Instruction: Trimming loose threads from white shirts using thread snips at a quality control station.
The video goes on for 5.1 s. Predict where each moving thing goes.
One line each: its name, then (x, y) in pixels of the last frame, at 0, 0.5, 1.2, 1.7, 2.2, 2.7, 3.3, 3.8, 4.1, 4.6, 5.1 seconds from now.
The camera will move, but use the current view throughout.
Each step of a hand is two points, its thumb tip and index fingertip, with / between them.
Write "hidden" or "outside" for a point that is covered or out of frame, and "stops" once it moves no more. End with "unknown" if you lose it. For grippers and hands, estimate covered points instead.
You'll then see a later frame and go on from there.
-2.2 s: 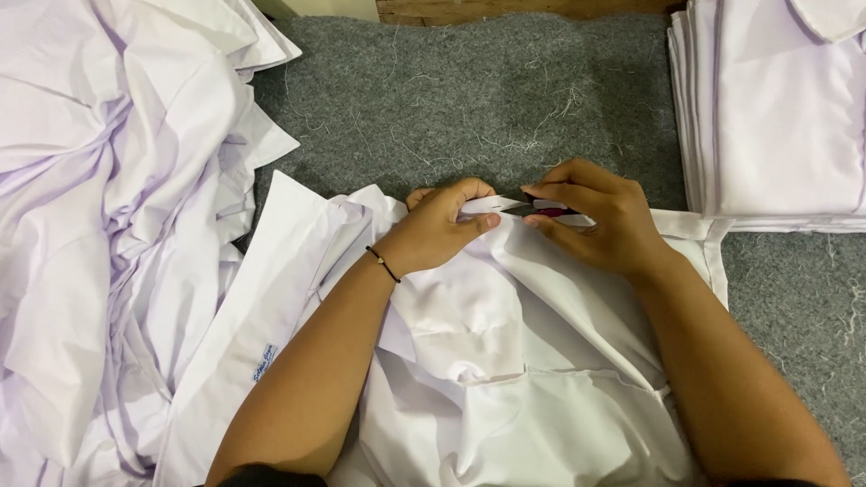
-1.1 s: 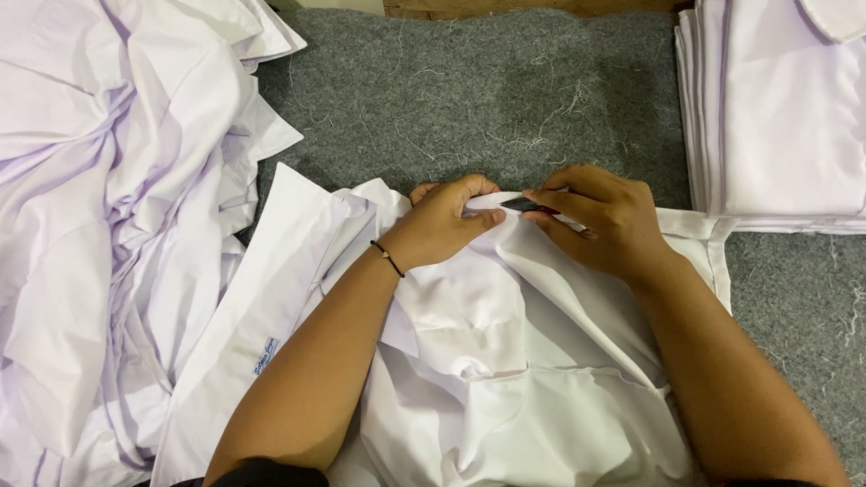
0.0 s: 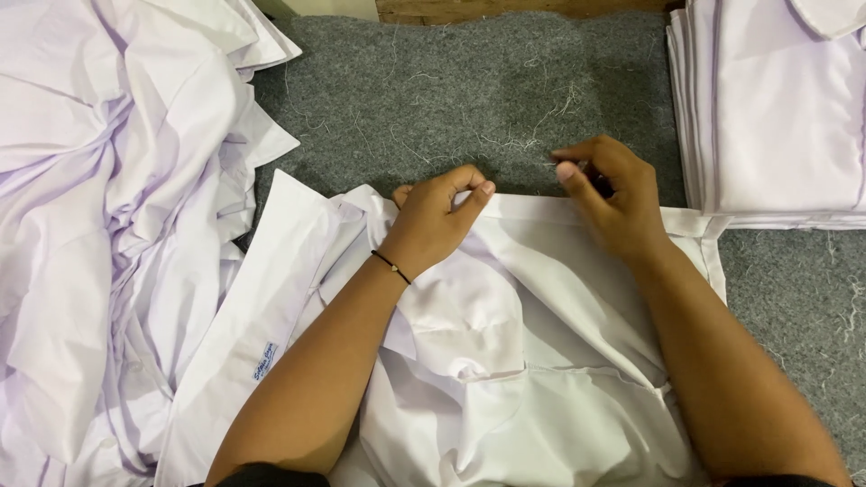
white collared shirt: (474, 352) (472, 348) (473, 353) (479, 353) (484, 355) stops
pink and black thread snips: (593, 177) (566, 174) (569, 182) (539, 186) (550, 193) (559, 204) (576, 216) (601, 230) (593, 238) (586, 239) (583, 237)
left hand: (487, 191)/(487, 201) (478, 195)/(465, 205) (487, 227)/(512, 211) (538, 243)/(531, 235) (532, 270)/(528, 248) (533, 268)/(528, 240) (527, 250)/(542, 228) (529, 242)/(535, 217) (531, 241)/(529, 215) (528, 241)/(525, 210) (529, 243)/(526, 208)
right hand: (563, 164)/(557, 155) (568, 168)/(567, 173) (554, 187)/(559, 182) (545, 179)/(542, 196) (552, 180)/(546, 202) (571, 198)/(559, 215) (581, 208)/(564, 213) (572, 245)/(576, 218) (565, 248)/(573, 227) stops

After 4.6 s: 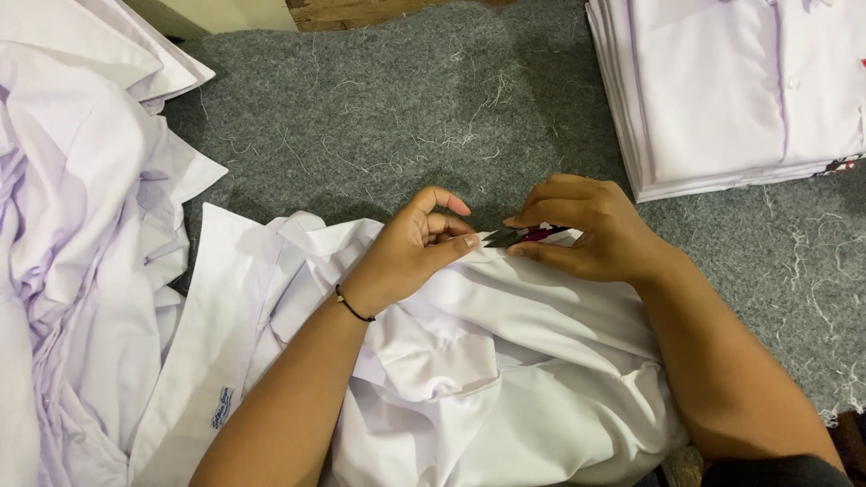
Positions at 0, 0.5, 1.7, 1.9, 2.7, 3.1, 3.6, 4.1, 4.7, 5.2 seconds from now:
pink and black thread snips: (525, 235) (523, 233) (522, 236) (520, 237) (529, 230) (521, 237) (534, 228) (557, 193) (599, 184) (627, 151)
left hand: (473, 243)/(467, 211) (474, 244)/(467, 209) (474, 244)/(468, 210) (474, 242)/(468, 210) (476, 243)/(469, 209) (476, 241)/(469, 209) (474, 242)/(475, 207) (476, 238)/(487, 211) (402, 195)/(426, 196) (443, 224)/(444, 208)
right hand: (504, 243)/(513, 230) (503, 245)/(509, 230) (502, 244)/(509, 231) (501, 246)/(508, 232) (506, 243)/(513, 227) (504, 247)/(511, 233) (509, 242)/(515, 222) (541, 204)/(536, 184) (552, 207)/(578, 195) (567, 157)/(608, 162)

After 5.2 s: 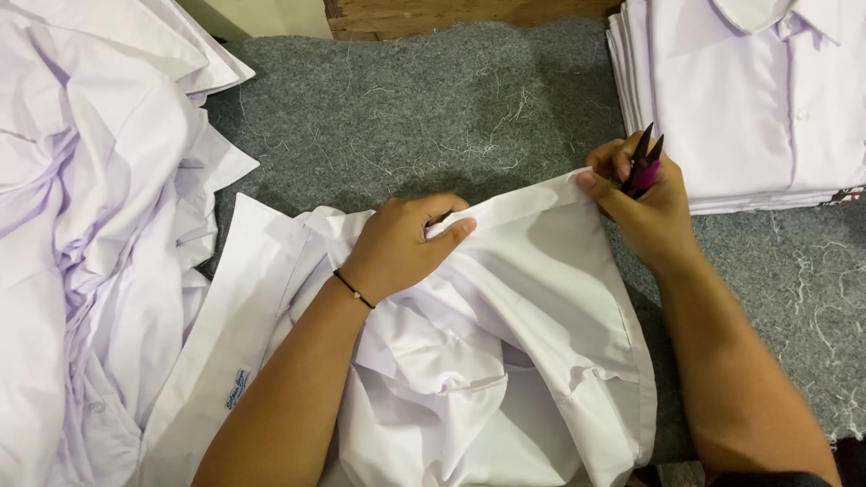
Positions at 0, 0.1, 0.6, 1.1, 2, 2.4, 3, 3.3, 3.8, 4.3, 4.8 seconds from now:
pink and black thread snips: (641, 168) (640, 168) (647, 167) (602, 198) (583, 220) (547, 246) (527, 253) stops
left hand: (464, 225)/(465, 211) (464, 222)/(468, 213) (461, 224)/(475, 207) (499, 244)/(502, 208) (498, 228)/(489, 249) (489, 231)/(487, 255) (488, 236)/(482, 261) (491, 236)/(487, 260) stops
right hand: (584, 170)/(623, 177) (581, 169)/(620, 178) (585, 165)/(623, 175) (538, 216)/(584, 209) (529, 240)/(571, 231) (523, 257)/(527, 226) (509, 260)/(519, 247) stops

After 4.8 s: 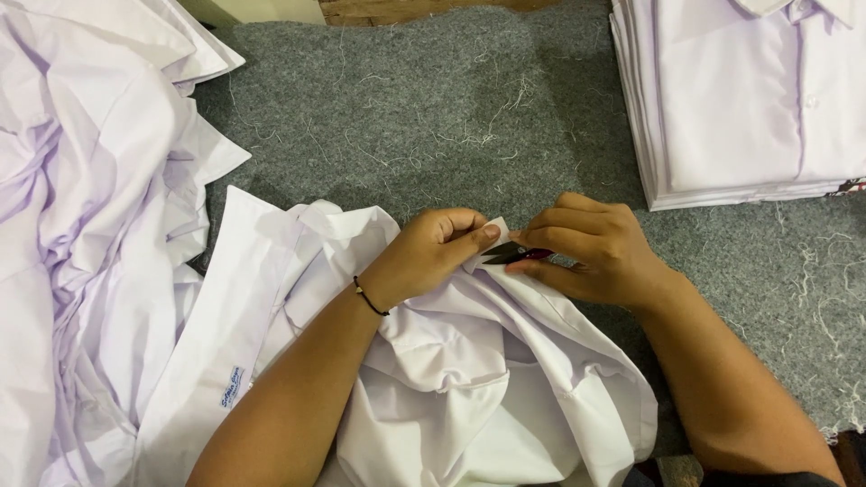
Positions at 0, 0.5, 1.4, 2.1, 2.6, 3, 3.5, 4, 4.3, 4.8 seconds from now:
pink and black thread snips: (522, 253) (567, 220) (592, 176) (532, 226) (535, 223) (531, 230) (533, 224) (534, 217) (538, 223) (544, 189)
left hand: (488, 231)/(489, 252) (489, 226)/(500, 232) (448, 208)/(455, 216) (458, 205)/(477, 214) (462, 204)/(484, 210) (468, 215)/(478, 232) (466, 202)/(480, 215) (473, 202)/(484, 191) (469, 198)/(495, 181) (422, 307)/(472, 213)
right hand: (506, 258)/(517, 245) (533, 240)/(538, 199) (577, 175)/(591, 165) (520, 230)/(523, 205) (521, 226)/(526, 202) (520, 231)/(524, 214) (521, 226)/(530, 207) (520, 220)/(527, 205) (526, 234)/(527, 201) (553, 199)/(544, 193)

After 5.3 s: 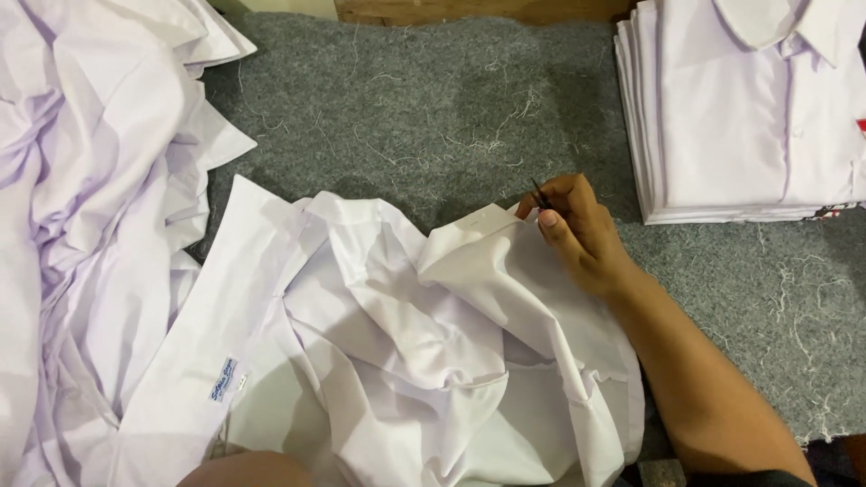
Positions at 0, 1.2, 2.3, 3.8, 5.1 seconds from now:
white collared shirt: (457, 361) (430, 371) (448, 356) (431, 339) (432, 308)
pink and black thread snips: (544, 200) hidden hidden (412, 192) (425, 205)
left hand: (450, 299)/(476, 222) (317, 232)/(306, 231) (331, 239)/(326, 189) (383, 244)/(368, 211) (361, 246)/(370, 196)
right hand: (547, 205)/(540, 196) (617, 150)/(617, 150) (600, 123)/(612, 110) (412, 169)/(402, 169) (406, 219)/(410, 201)

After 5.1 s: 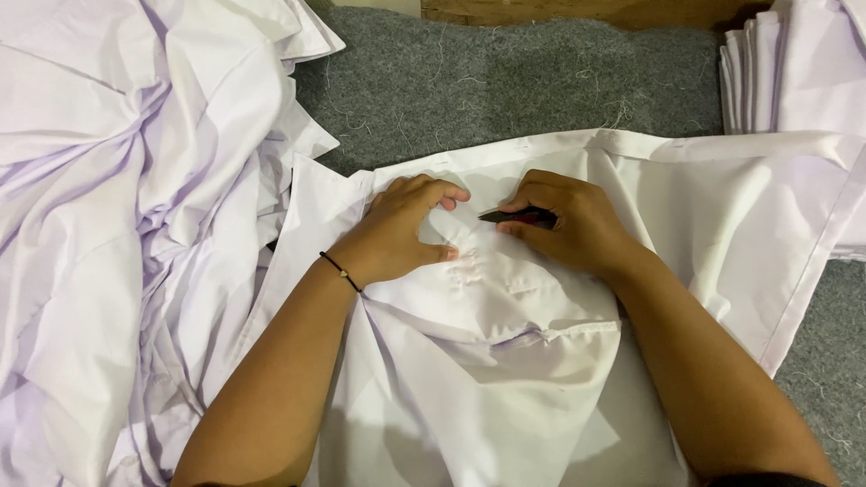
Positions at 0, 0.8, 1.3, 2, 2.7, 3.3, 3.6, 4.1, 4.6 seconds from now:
white collared shirt: (528, 325) (530, 324) (531, 325) (530, 324) (529, 329) (526, 336) (536, 344) (546, 339) (537, 330)
pink and black thread snips: (522, 216) (519, 219) (519, 221) (531, 210) (533, 206) (536, 207) (550, 201) (559, 214) (519, 223)
left hand: (452, 253)/(463, 202) (452, 257)/(461, 205) (457, 250)/(464, 204) (438, 184)/(447, 172) (353, 156)/(345, 145) (338, 216)/(305, 138) (388, 217)/(383, 168) (481, 197)/(479, 193) (463, 208)/(461, 223)
right hand: (501, 229)/(507, 210) (500, 230)/(503, 210) (499, 234)/(502, 209) (509, 222)/(517, 199) (508, 215)/(511, 191) (508, 217)/(510, 193) (526, 205)/(523, 184) (527, 222)/(539, 185) (502, 221)/(508, 199)

